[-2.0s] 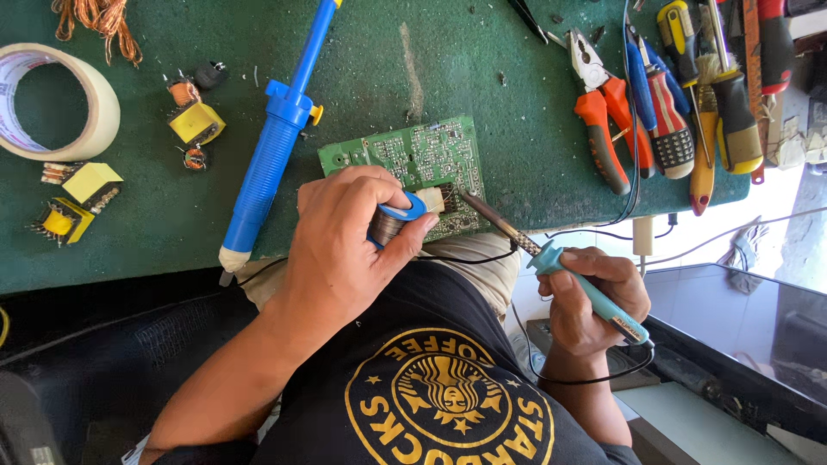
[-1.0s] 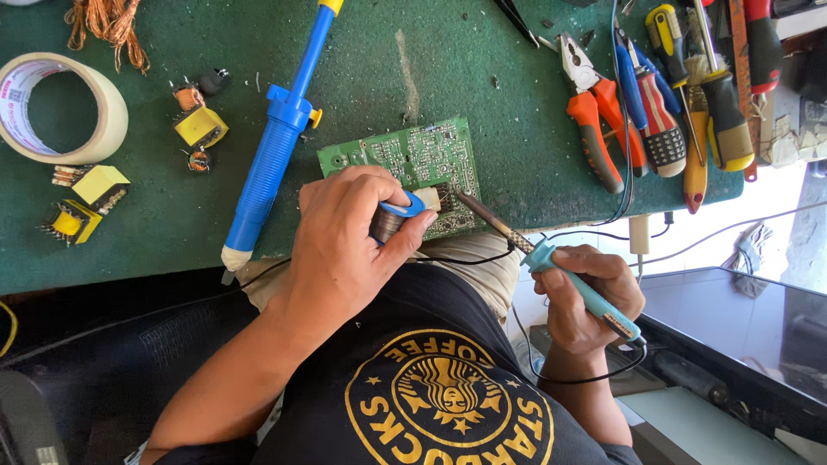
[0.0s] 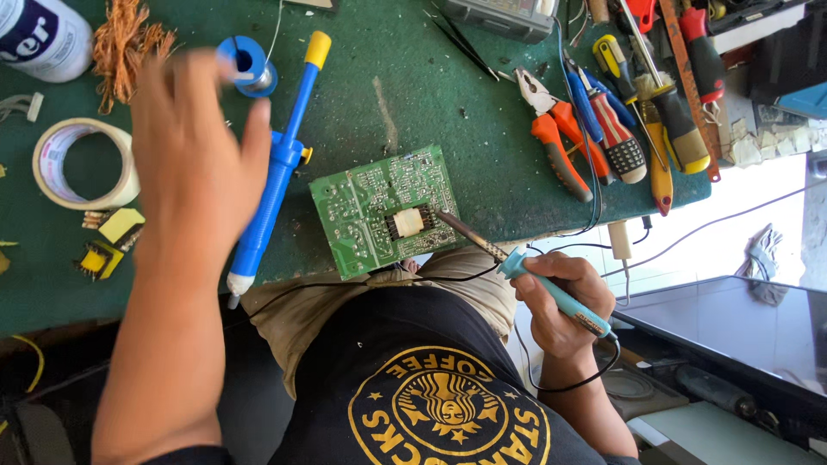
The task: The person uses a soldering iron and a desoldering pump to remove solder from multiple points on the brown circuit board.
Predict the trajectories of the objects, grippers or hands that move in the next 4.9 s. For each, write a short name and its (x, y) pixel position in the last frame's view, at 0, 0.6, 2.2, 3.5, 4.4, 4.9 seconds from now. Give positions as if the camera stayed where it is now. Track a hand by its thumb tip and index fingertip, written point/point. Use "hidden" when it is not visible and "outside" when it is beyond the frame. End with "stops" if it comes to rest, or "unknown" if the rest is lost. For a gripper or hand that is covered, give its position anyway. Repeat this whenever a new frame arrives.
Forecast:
light blue soldering iron: (517, 266) (610, 220) hidden (518, 253) stops
blue and yellow desoldering pump: (283, 158) (236, 169) hidden (345, 124) (399, 155) (414, 160)
left hand: (255, 105)/(224, 78) (261, 221)/(208, 152) (506, 238)/(492, 228) (348, 184)/(347, 110) (395, 208)/(388, 122) (403, 210)/(404, 130)
right hand: (523, 278)/(533, 268) (630, 236)/(635, 241) unknown

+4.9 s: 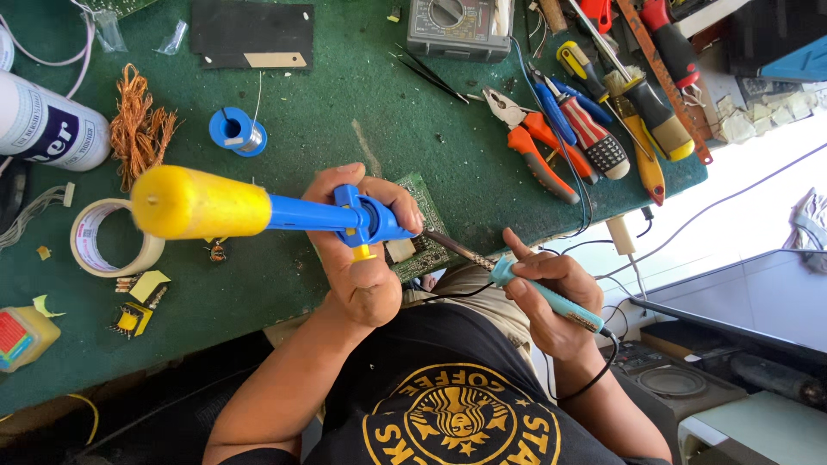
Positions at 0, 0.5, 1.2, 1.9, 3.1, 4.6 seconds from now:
light blue soldering iron: (505, 273) (589, 281) (502, 309) (508, 275) (507, 274) (578, 284)
blue and yellow desoldering pump: (351, 217) (292, 241) (473, 338) (257, 249) (339, 231) (433, 331)
left hand: (375, 251)/(360, 181) (309, 271)/(307, 186) (499, 402)/(465, 319) (252, 315)/(277, 205) (361, 281)/(351, 190) (464, 395)/(436, 311)
right hand: (516, 284)/(522, 279) (604, 297)/(601, 287) (544, 334)/(533, 316) (522, 283)/(525, 278) (520, 283)/(523, 279) (642, 317)/(617, 298)

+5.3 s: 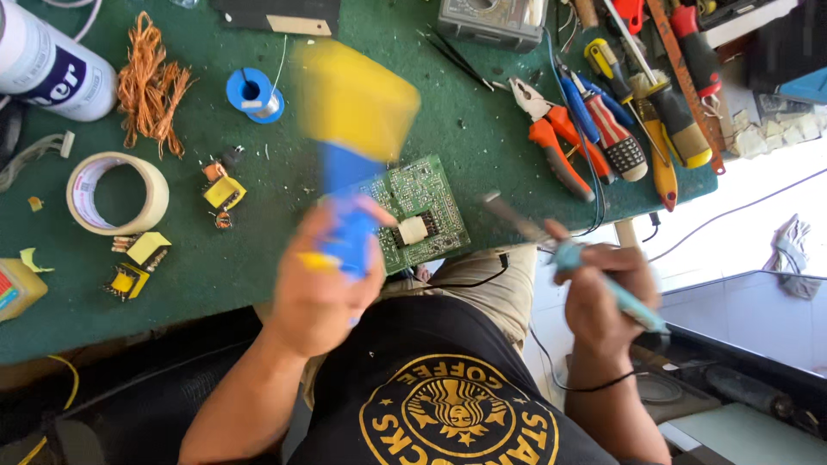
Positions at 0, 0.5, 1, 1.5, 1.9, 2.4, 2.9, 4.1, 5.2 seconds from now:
light blue soldering iron: (569, 257) (528, 268) (531, 269) (533, 271) (532, 265) (525, 267) stops
blue spool of solder wire: (255, 96) (255, 96) (255, 96) (265, 103) (369, 250) (382, 240) (383, 240) (387, 239) (397, 242)
blue and yellow desoldering pump: (348, 232) (273, 220) (323, 164) (321, 153) stops
left hand: (365, 291)/(388, 234) (252, 294)/(303, 181) (324, 184)/(302, 140) (273, 107)/(257, 74) (402, 242)/(393, 233) (408, 227)/(408, 226) (413, 228)/(410, 226) (413, 223)/(410, 227) (414, 231)/(412, 234)
right hand: (588, 269)/(585, 267) (542, 277)/(546, 274) (544, 277)/(549, 275) (550, 281)/(554, 277) (549, 276)/(555, 273) (538, 276)/(544, 273) (534, 275)/(541, 272) stops

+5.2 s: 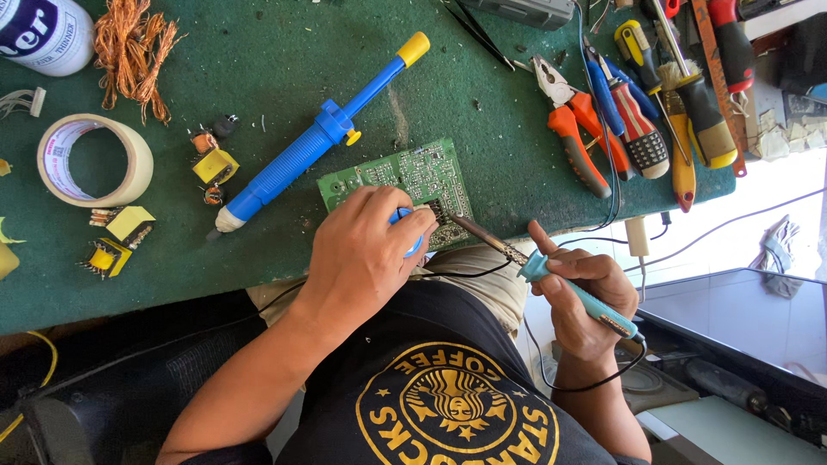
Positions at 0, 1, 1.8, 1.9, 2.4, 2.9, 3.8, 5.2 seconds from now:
light blue soldering iron: (536, 269) (537, 271) (536, 270) (536, 269) (544, 268) (536, 267) (536, 267) (600, 264)
blue spool of solder wire: (406, 231) (410, 234) (291, 99) (269, 77) (278, 92) stops
blue and yellow desoldering pump: (327, 129) (327, 129) (327, 129) (327, 129) (331, 130) (240, 137) (396, 222) (366, 230)
left hand: (423, 220)/(420, 222) (426, 222)/(422, 224) (306, 119)/(288, 78) (289, 94)/(267, 49) (320, 159)/(304, 120) (267, 170)/(250, 80) (409, 254)/(399, 179) (387, 273)/(373, 184)
right hand: (546, 279)/(551, 272) (546, 281)/(551, 274) (549, 280)/(555, 277) (550, 280)/(555, 276) (554, 279)/(560, 275) (550, 275)/(556, 274) (546, 275)/(553, 274) (626, 277)/(627, 283)

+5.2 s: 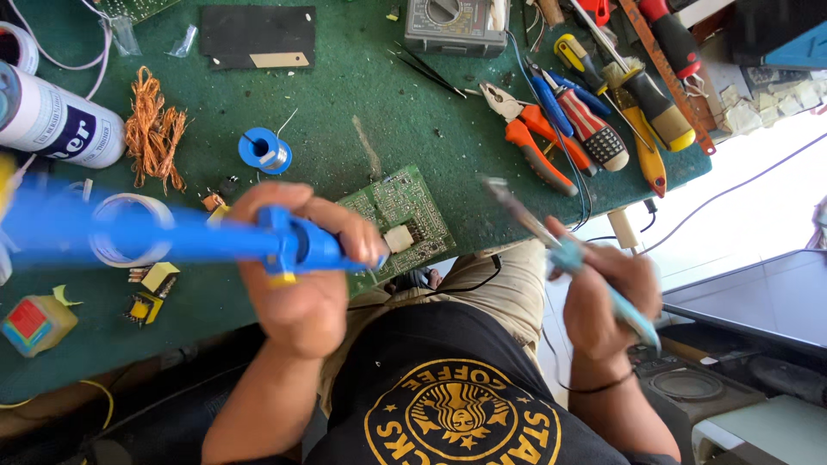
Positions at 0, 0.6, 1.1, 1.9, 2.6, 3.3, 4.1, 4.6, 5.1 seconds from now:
light blue soldering iron: (566, 257) (483, 321) (523, 271) (507, 271) (507, 271) (589, 278) (464, 325) (530, 269) (531, 265)
blue and yellow desoldering pump: (284, 243) (471, 345) (228, 265) (303, 245) (344, 239) (291, 246) (461, 340) (317, 269) (263, 208)
left hand: (319, 277)/(311, 211) (505, 401)/(488, 314) (228, 290)/(301, 225) (333, 299)/(328, 209) (372, 287)/(359, 205) (320, 264)/(326, 212) (484, 405)/(467, 332) (373, 296)/(314, 260) (286, 242)/(254, 198)
right hand: (593, 266)/(594, 271) (531, 337)/(518, 318) (542, 279)/(548, 278) (521, 276)/(528, 274) (518, 277)/(526, 275) (611, 294)/(615, 281) (504, 346)/(491, 323) (551, 277)/(554, 276) (550, 272)/(554, 272)

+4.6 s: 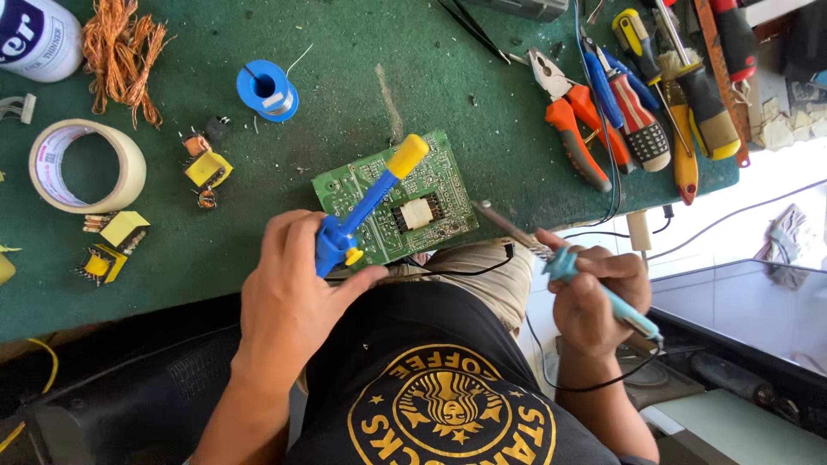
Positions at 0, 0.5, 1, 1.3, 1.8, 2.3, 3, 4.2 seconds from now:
light blue soldering iron: (562, 265) (564, 261) (568, 265) (561, 260) (548, 248) (515, 260) (553, 259) (541, 269)
blue spool of solder wire: (267, 92) (267, 92) (271, 83) (265, 71) (391, 253) (424, 290) (412, 251) (423, 247)
blue and yellow desoldering pump: (335, 243) (285, 164) (296, 139) stops
left hand: (381, 274)/(320, 227) (290, 204)/(258, 147) (286, 117)/(267, 72) (272, 82)/(244, 63) (425, 274)/(399, 249) (455, 304)/(426, 287) (435, 229)/(415, 245) (438, 234)/(424, 229)
right hand: (586, 277)/(586, 276) (586, 272)/(587, 271) (590, 275)/(591, 272) (583, 271)/(585, 269) (526, 286)/(546, 281) (471, 313)/(509, 291) (565, 288)/(571, 260) (554, 282)/(557, 270)

